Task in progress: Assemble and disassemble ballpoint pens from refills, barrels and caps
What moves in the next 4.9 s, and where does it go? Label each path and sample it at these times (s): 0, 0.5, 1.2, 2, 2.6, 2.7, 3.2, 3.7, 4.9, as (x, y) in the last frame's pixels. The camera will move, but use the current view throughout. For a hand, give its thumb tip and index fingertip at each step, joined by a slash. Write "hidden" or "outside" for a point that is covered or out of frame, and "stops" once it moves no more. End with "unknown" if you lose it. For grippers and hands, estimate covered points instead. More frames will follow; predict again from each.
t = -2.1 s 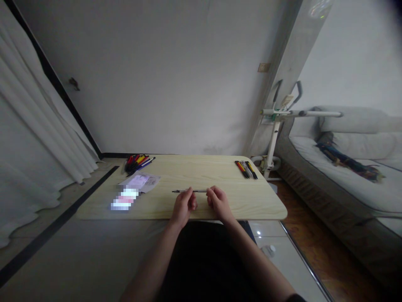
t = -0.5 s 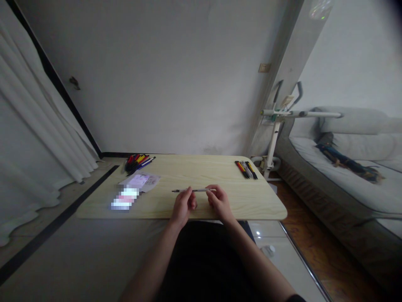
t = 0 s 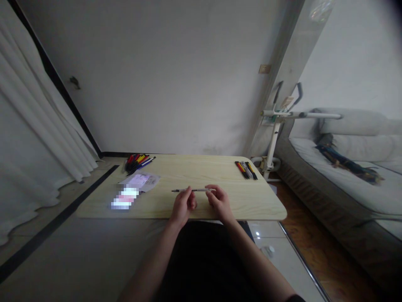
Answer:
clear pen barrel: (202, 190) (199, 188) (196, 188) (198, 187) (203, 185) (204, 185) (207, 184) (211, 184) (211, 189)
right hand: (208, 192)/(206, 189) (205, 191)/(206, 190) (203, 189)/(203, 187) (205, 187)/(205, 184) (208, 186)/(208, 183) (209, 186)/(209, 183) (212, 185)/(212, 181) (219, 183)/(218, 180) (217, 191)/(218, 192)

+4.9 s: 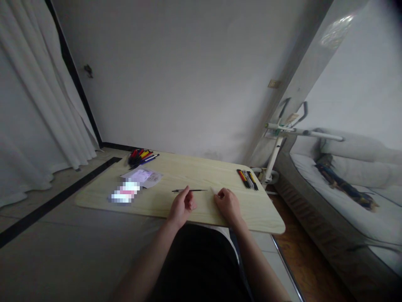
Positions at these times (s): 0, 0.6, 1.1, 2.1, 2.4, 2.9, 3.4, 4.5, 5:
right hand: (218, 196)/(219, 197) (216, 195)/(219, 198) (217, 194)/(219, 195) (210, 193)/(208, 193) (210, 193)/(208, 193) (212, 192)/(211, 193) (218, 191)/(218, 193) (217, 193)/(215, 192) (215, 194)/(213, 194)

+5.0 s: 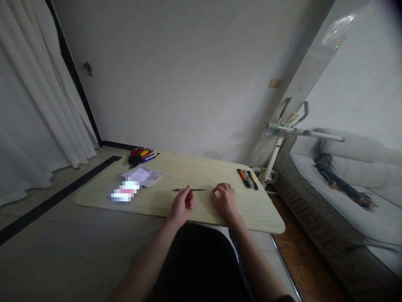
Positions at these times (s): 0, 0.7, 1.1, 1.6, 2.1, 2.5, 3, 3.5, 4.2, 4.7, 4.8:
black ink refill: (195, 190) (194, 190) (194, 190) (195, 189) (195, 190) (196, 190) (198, 192) (199, 191) (205, 190) (211, 187) (212, 187)
right hand: (215, 193)/(213, 193) (215, 194)/(213, 194) (213, 195)/(211, 193) (216, 192)/(215, 191) (217, 192)/(214, 189) (207, 195)/(209, 189) (205, 195)/(205, 193) (207, 195)/(207, 193) (212, 192)/(213, 191) (217, 188)/(218, 187) (218, 187)/(218, 187)

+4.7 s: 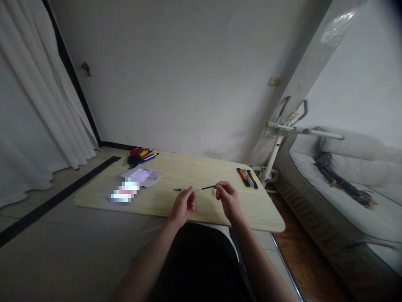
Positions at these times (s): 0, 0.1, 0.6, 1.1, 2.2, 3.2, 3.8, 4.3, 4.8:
black ink refill: (211, 186) (212, 186) (217, 183) (210, 183) (207, 181) hidden hidden (212, 195) (213, 194)
right hand: (217, 187)/(217, 187) (218, 186)/(218, 186) (221, 178)/(221, 180) (213, 177)/(212, 179) (207, 177)/(207, 177) (207, 199)/(208, 201) (212, 199)/(209, 200) (217, 195)/(213, 197) (218, 198)/(211, 199)

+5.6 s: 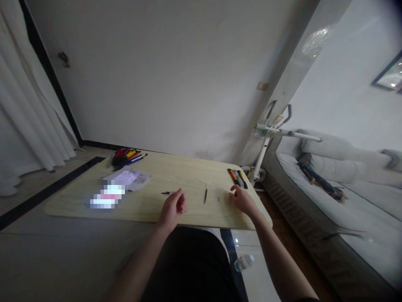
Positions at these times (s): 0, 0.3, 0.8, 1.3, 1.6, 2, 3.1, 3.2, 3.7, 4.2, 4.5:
clear pen barrel: (219, 196) (219, 196) (214, 195) hidden hidden hidden (208, 188) stops
black ink refill: (205, 195) (205, 195) (205, 195) (206, 195) (205, 194) (206, 192) (206, 187) stops
right hand: (232, 195)/(231, 192) (225, 196)/(225, 192) (216, 192)/(216, 190) (206, 192)/(210, 187) (207, 191)/(208, 186) (207, 188)/(207, 183) (211, 186)/(212, 184) (211, 186)/(211, 185) (211, 187)/(211, 186) (202, 192)/(202, 190) (193, 200)/(191, 195)

